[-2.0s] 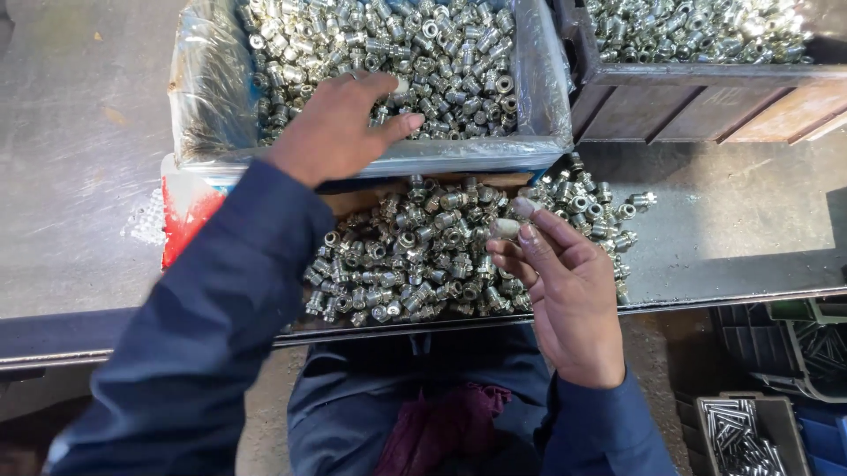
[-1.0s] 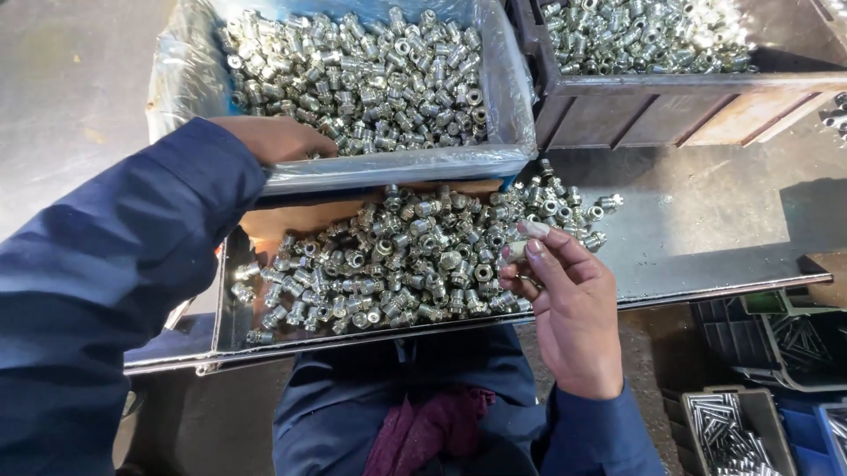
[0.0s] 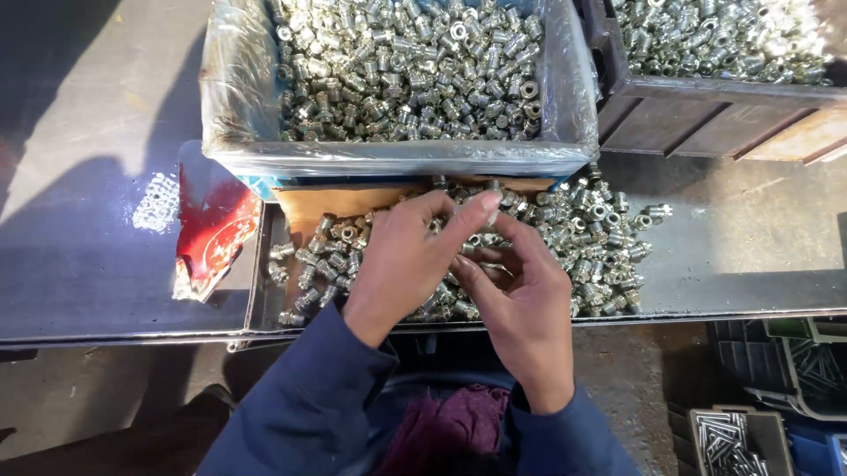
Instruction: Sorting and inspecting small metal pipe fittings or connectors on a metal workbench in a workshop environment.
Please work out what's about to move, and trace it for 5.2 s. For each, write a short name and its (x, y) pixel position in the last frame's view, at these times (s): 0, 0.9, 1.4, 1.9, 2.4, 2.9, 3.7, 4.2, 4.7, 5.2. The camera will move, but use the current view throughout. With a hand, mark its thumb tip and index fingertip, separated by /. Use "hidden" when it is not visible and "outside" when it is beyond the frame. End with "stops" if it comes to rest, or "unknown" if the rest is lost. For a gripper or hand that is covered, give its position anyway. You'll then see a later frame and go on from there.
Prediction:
silver threaded pipe fitting: hidden (482, 225) (481, 251) (480, 250) (473, 255) (471, 252) hidden hidden hidden hidden
silver threaded pipe fitting: hidden (425, 241) (428, 285) (424, 282) (418, 279) (417, 278) (456, 252) (479, 237) (489, 256) (484, 251)
silver threaded pipe fitting: hidden hidden hidden hidden hidden hidden hidden (496, 245) (514, 256) (507, 253)
left hand: (492, 201)/(454, 248) (477, 222)/(471, 223) (490, 280)/(480, 229) (482, 274)/(476, 224) (467, 262)/(468, 229) (471, 268)/(469, 231) (472, 199)/(477, 197) (486, 253)/(501, 210) (501, 283)/(492, 234) (479, 264)/(484, 220)
right hand: (458, 262)/(478, 212) (499, 260)/(517, 250) (492, 268)/(508, 221) (506, 271)/(510, 227) (504, 268)/(507, 230) (498, 272)/(503, 232) (521, 241)/(542, 198) (488, 263)/(495, 227) (506, 277)/(525, 234) (512, 275)/(520, 238)

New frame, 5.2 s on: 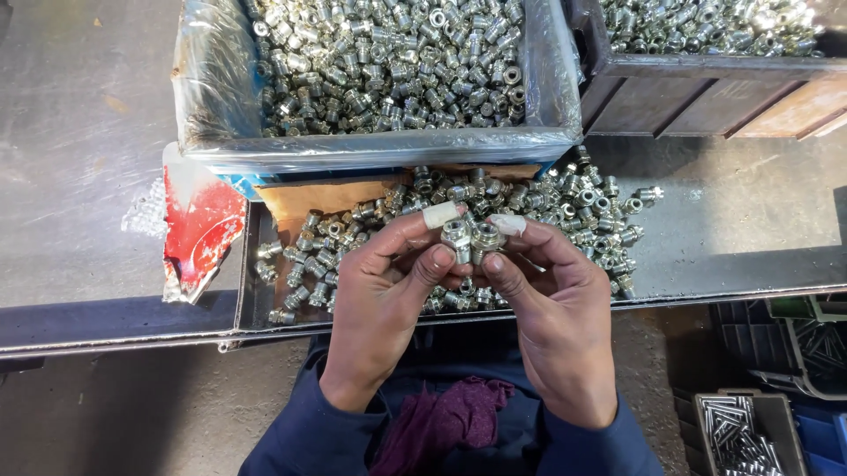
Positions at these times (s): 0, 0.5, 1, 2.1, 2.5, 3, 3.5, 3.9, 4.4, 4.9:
silver threaded pipe fitting: hidden hidden hidden hidden hidden hidden hidden hidden (421, 213) (447, 225)
left hand: (451, 252)/(459, 208) (450, 255)/(452, 208) (439, 247)/(449, 212) (356, 106)/(326, 63) (340, 137)/(326, 58) (327, 119)/(319, 92) (330, 101)/(327, 70) (345, 61)/(334, 69) (403, 197)/(421, 195) (431, 239)/(435, 215)
right hand: (489, 263)/(497, 225) (482, 260)/(491, 218) (485, 257)/(488, 221) (523, 240)/(525, 210) (536, 248)/(530, 220) (552, 253)/(543, 231) (547, 248)/(534, 230) (420, 216)/(414, 173) (430, 231)/(429, 210) (451, 242)/(454, 202)

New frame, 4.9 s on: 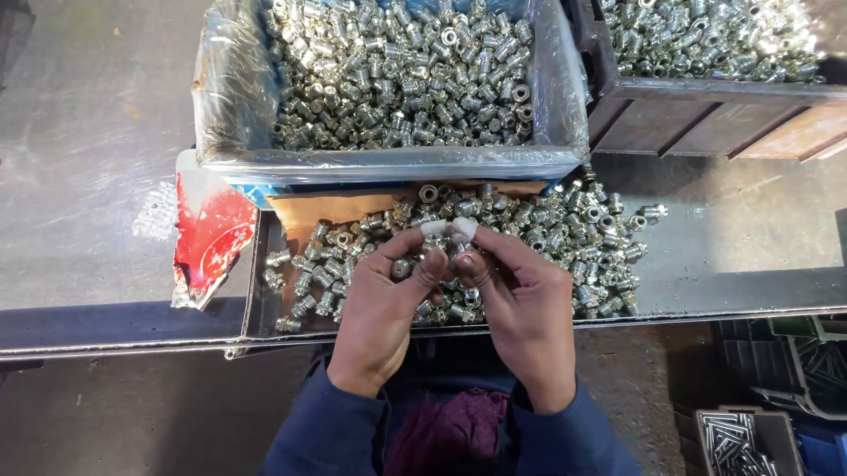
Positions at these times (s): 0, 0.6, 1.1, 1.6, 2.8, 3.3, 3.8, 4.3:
silver threaded pipe fitting: (434, 245) (448, 269) (450, 265) (452, 260) (433, 194) hidden hidden hidden
silver threaded pipe fitting: (458, 245) (475, 263) (474, 261) (477, 256) (470, 187) hidden hidden hidden
silver threaded pipe fitting: (401, 268) (397, 292) (398, 287) (402, 285) (411, 247) (427, 256) (444, 266) (462, 276)
silver threaded pipe fitting: hidden hidden hidden hidden hidden (454, 247) (472, 256) (491, 265)
left hand: (441, 258)/(444, 233) (456, 290)/(458, 239) (456, 280)/(454, 234) (463, 284)/(462, 239) (401, 204)/(414, 201) (437, 249)/(456, 214) (462, 260)/(449, 215) (465, 292)/(462, 263)
right hand: (462, 261)/(465, 221) (468, 287)/(480, 242) (485, 277)/(483, 243) (474, 284)/(482, 245) (476, 228)/(489, 195) (457, 270)/(468, 230) (455, 285)/(454, 241) (478, 287)/(492, 242)

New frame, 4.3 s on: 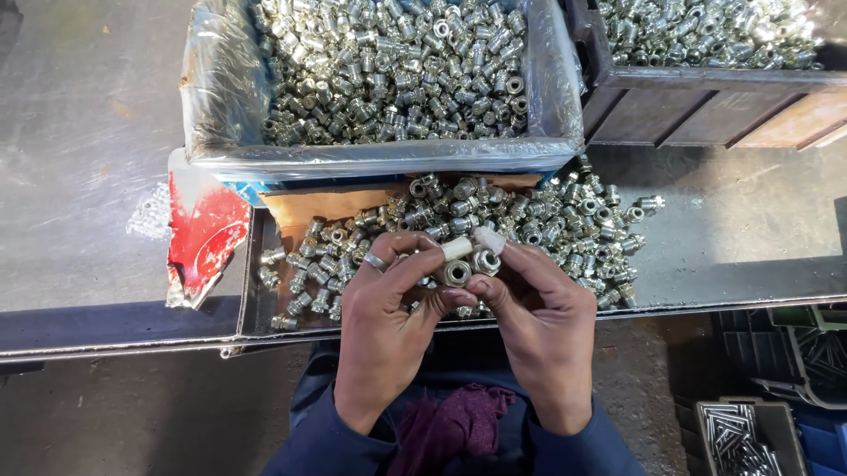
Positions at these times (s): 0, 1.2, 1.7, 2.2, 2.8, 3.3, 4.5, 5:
silver threaded pipe fitting: (457, 272) (460, 261) (455, 266) (457, 236) hidden hidden hidden hidden
silver threaded pipe fitting: (486, 260) (488, 265) (484, 270) (480, 236) hidden hidden hidden hidden
silver threaded pipe fitting: hidden hidden hidden hidden hidden hidden (405, 200) (426, 229)
silver threaded pipe fitting: hidden hidden hidden hidden hidden hidden (438, 219) (471, 233)
silver threaded pipe fitting: hidden hidden hidden hidden hidden hidden (416, 247) (397, 242)
left hand: (460, 288)/(456, 258) (457, 285)/(453, 241) (440, 276)/(449, 241) (449, 236)/(450, 202) (367, 94)/(346, 88) (353, 142)/(368, 109) (422, 203)/(441, 197) (439, 246)/(441, 217)
right hand: (473, 283)/(487, 237) (480, 290)/(487, 238) (489, 286)/(492, 239) (496, 243)/(486, 220) (518, 246)/(508, 224) (507, 255)/(496, 235) (441, 255)/(447, 197) (463, 254)/(477, 217)

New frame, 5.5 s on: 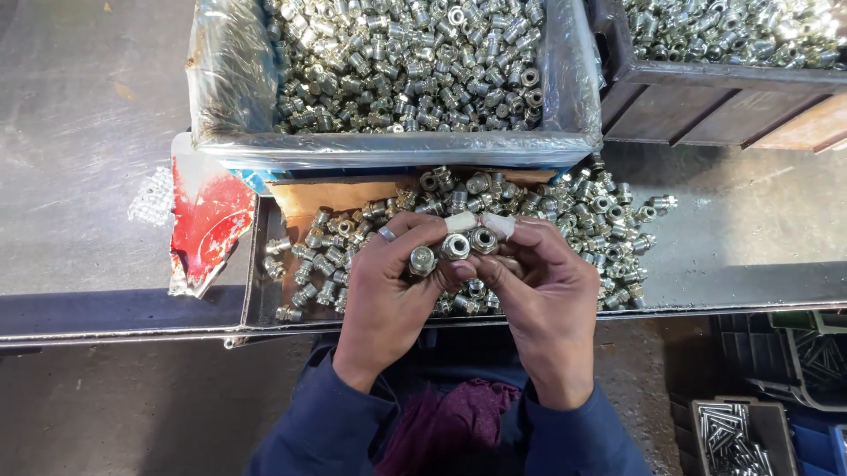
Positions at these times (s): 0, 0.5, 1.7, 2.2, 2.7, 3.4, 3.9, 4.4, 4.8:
silver threaded pipe fitting: (455, 246) (457, 234) (464, 233) (466, 233) (446, 200) hidden hidden hidden hidden
silver threaded pipe fitting: (483, 241) (486, 232) (491, 231) (489, 233) (472, 201) hidden hidden hidden hidden
silver threaded pipe fitting: (421, 260) (424, 246) (412, 253) hidden hidden (450, 257) (439, 267) (443, 269) (451, 265)
silver threaded pipe fitting: hidden hidden hidden hidden hidden (475, 235) (463, 252) (488, 256) (490, 257)
left hand: (472, 267)/(456, 232) (463, 249)/(461, 217) (459, 245)/(457, 219) (452, 240)/(457, 214) (426, 205)/(437, 192) (459, 268)/(462, 200) (462, 278)/(453, 213) (475, 291)/(461, 235) (483, 291)/(463, 226)
right hand: (477, 261)/(496, 227) (481, 254)/(490, 215) (494, 251)/(503, 216) (496, 249)/(497, 208) (489, 217)/(480, 191) (471, 249)/(472, 214) (464, 274)/(457, 225) (482, 277)/(493, 232) (481, 276)/(500, 240)

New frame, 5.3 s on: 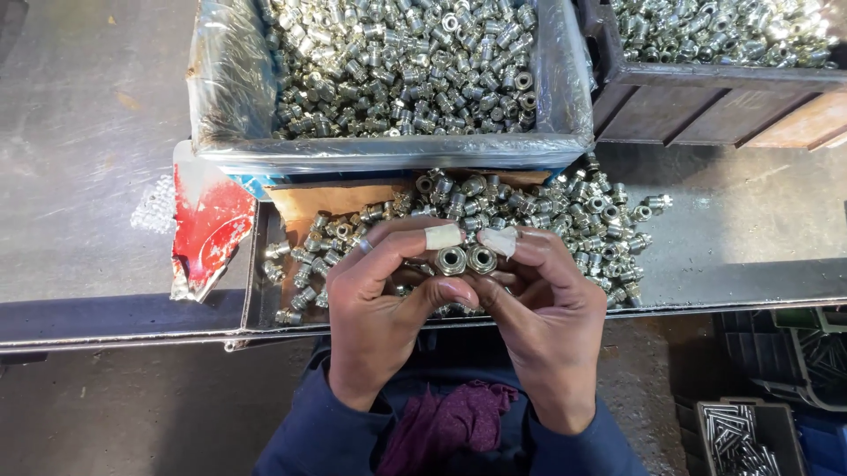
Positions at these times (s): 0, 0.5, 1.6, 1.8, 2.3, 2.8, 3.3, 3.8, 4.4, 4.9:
silver threaded pipe fitting: (451, 260) (446, 248) (451, 247) (452, 235) hidden hidden hidden hidden hidden hidden
silver threaded pipe fitting: (482, 259) (475, 246) (479, 247) (475, 234) hidden hidden hidden hidden hidden hidden
left hand: (470, 289)/(452, 240) (436, 257)/(441, 216) (440, 252)/(449, 216) (440, 240)/(437, 202) (444, 214)/(433, 191) (383, 242)/(377, 208) (423, 285)/(412, 223) (467, 295)/(483, 245) (414, 111)/(377, 25) (443, 72)/outside
right hand: (470, 280)/(489, 243) (477, 269)/(483, 225) (495, 262)/(495, 224) (488, 246)/(487, 216) (455, 218)/(474, 175) (392, 254)/(376, 226) (461, 248)/(441, 219) (547, 233)/(538, 200) (595, 198)/(596, 170) (605, 218)/(607, 201)

